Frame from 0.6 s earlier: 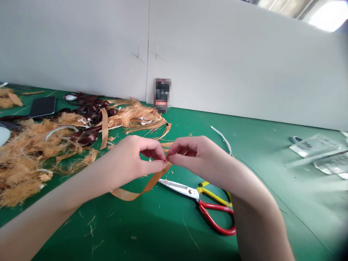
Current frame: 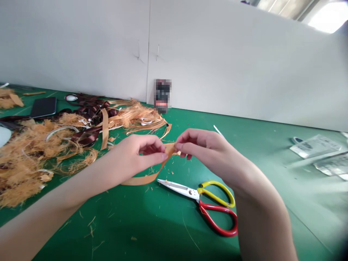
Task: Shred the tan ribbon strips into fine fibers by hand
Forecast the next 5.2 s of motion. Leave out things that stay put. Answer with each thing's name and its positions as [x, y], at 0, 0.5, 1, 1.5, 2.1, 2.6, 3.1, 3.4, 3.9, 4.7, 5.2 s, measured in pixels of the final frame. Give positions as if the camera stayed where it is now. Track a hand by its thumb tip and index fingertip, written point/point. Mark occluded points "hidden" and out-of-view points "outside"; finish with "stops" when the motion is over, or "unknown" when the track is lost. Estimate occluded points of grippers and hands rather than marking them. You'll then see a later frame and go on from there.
tan ribbon strip: [152, 177] [149, 165] [152, 168] [155, 169] [166, 151] [167, 148] [156, 153] [164, 146] [164, 145] [166, 145] [152, 169]
left hand: [172, 154]/[165, 158] [166, 145]/[161, 152] [167, 150]/[160, 158] [167, 147]/[162, 158] [172, 148]/[168, 149] [170, 151]/[167, 148] [169, 143]/[165, 136] [169, 145]/[164, 137] [168, 146]/[163, 138] [171, 147]/[168, 143] [169, 141]/[166, 145]
right hand: [177, 146]/[176, 152] [182, 143]/[184, 148] [184, 130]/[183, 138] [170, 145]/[171, 151] [169, 147]/[174, 146] [179, 125]/[180, 136] [164, 147]/[164, 145] [169, 144]/[166, 146] [182, 127]/[179, 131] [170, 144]/[170, 147] [172, 146]/[170, 149]

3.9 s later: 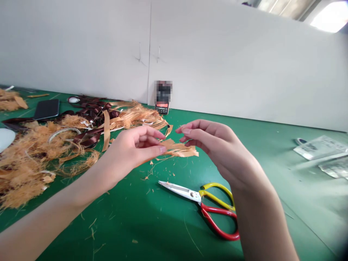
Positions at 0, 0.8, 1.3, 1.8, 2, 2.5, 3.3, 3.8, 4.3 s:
tan ribbon strip: [165, 146] [167, 147] [154, 171] [151, 174] [152, 173] [150, 171] [153, 173] stops
left hand: [169, 147]/[165, 140] [172, 148]/[169, 145] [171, 142]/[168, 147] [170, 143]/[167, 147] [169, 144]/[167, 148] [171, 144]/[170, 149] [176, 148]/[172, 150] [174, 148]/[170, 150] [172, 150]/[169, 144]
right hand: [183, 128]/[181, 132] [172, 145]/[171, 149] [174, 148]/[171, 151] [175, 145]/[173, 153] [184, 126]/[178, 138] [173, 144]/[170, 144] [177, 145]/[172, 149] [181, 139]/[178, 140] [178, 151]/[171, 151]

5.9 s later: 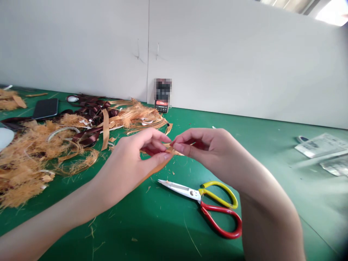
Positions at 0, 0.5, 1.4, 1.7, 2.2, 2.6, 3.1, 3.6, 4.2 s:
tan ribbon strip: [156, 170] [160, 170] [153, 176] [152, 176] [159, 172] [158, 173] [157, 174] [153, 178] [152, 177]
right hand: [176, 145]/[173, 151] [175, 144]/[176, 151] [178, 138]/[179, 147] [171, 145]/[175, 132] [170, 144]/[173, 134] [171, 140]/[176, 133] [173, 137]/[177, 130] [179, 134]/[185, 127] [184, 136]/[185, 130]

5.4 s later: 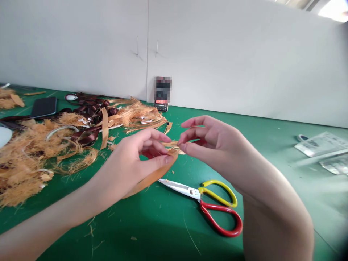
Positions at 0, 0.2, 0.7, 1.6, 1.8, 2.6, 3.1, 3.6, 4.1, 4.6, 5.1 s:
left hand: [177, 154]/[170, 144] [176, 152]/[171, 145] [170, 146]/[166, 150] [177, 156]/[171, 147] [175, 155]/[170, 146] [177, 158]/[171, 145] [175, 158]/[170, 144] [174, 161]/[172, 148] stops
right hand: [181, 145]/[181, 129] [181, 148]/[179, 132] [179, 147]/[178, 134] [181, 142]/[181, 129] [185, 137]/[186, 124] [176, 152]/[174, 136] [180, 146]/[180, 127] [182, 144]/[181, 129] [181, 146]/[183, 129] [180, 153]/[177, 137] [176, 161]/[172, 145]

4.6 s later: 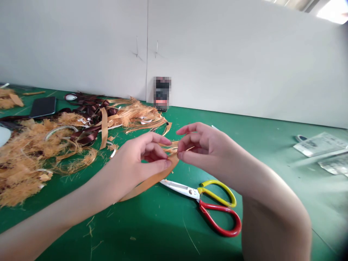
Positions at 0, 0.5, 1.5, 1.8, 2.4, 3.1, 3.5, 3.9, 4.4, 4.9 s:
tan ribbon strip: [153, 181] [153, 180] [163, 181] [164, 187] [153, 189] [152, 184] [157, 181] [156, 180] [155, 183] [155, 177]
left hand: [175, 160]/[171, 146] [175, 161]/[171, 146] [168, 156]/[172, 143] [173, 164]/[183, 149] [177, 162]/[174, 146] [174, 154]/[166, 156] [173, 154]/[165, 155] [171, 153]/[164, 154] [175, 158]/[159, 160] [174, 157]/[158, 159]
right hand: [179, 153]/[176, 138] [174, 161]/[171, 146] [175, 151]/[172, 132] [166, 165]/[158, 143] [173, 151]/[169, 140] [177, 148]/[172, 138] [174, 150]/[172, 135] [176, 152]/[174, 135] [176, 152]/[173, 135] [181, 145]/[180, 128]

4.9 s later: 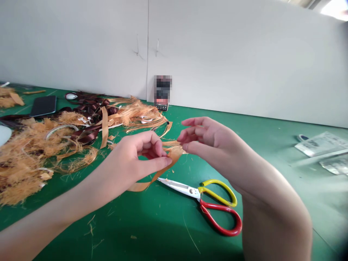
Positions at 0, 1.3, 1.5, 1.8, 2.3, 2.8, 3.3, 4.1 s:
tan ribbon strip: [156, 176] [155, 176] [155, 176] [155, 176] [156, 176] [159, 176] [155, 182] [145, 197]
left hand: [175, 157]/[159, 158] [172, 157]/[158, 158] [172, 156]/[159, 157] [172, 156]/[158, 157] [173, 159]/[159, 159] [175, 163]/[163, 164] [177, 165]/[164, 165] [176, 166]/[164, 167]
right hand: [182, 144]/[181, 127] [179, 140]/[184, 126] [181, 138]/[186, 124] [182, 136]/[187, 124] [182, 135]/[186, 122] [182, 133]/[189, 121] [186, 134]/[194, 122] [202, 122]/[229, 118]

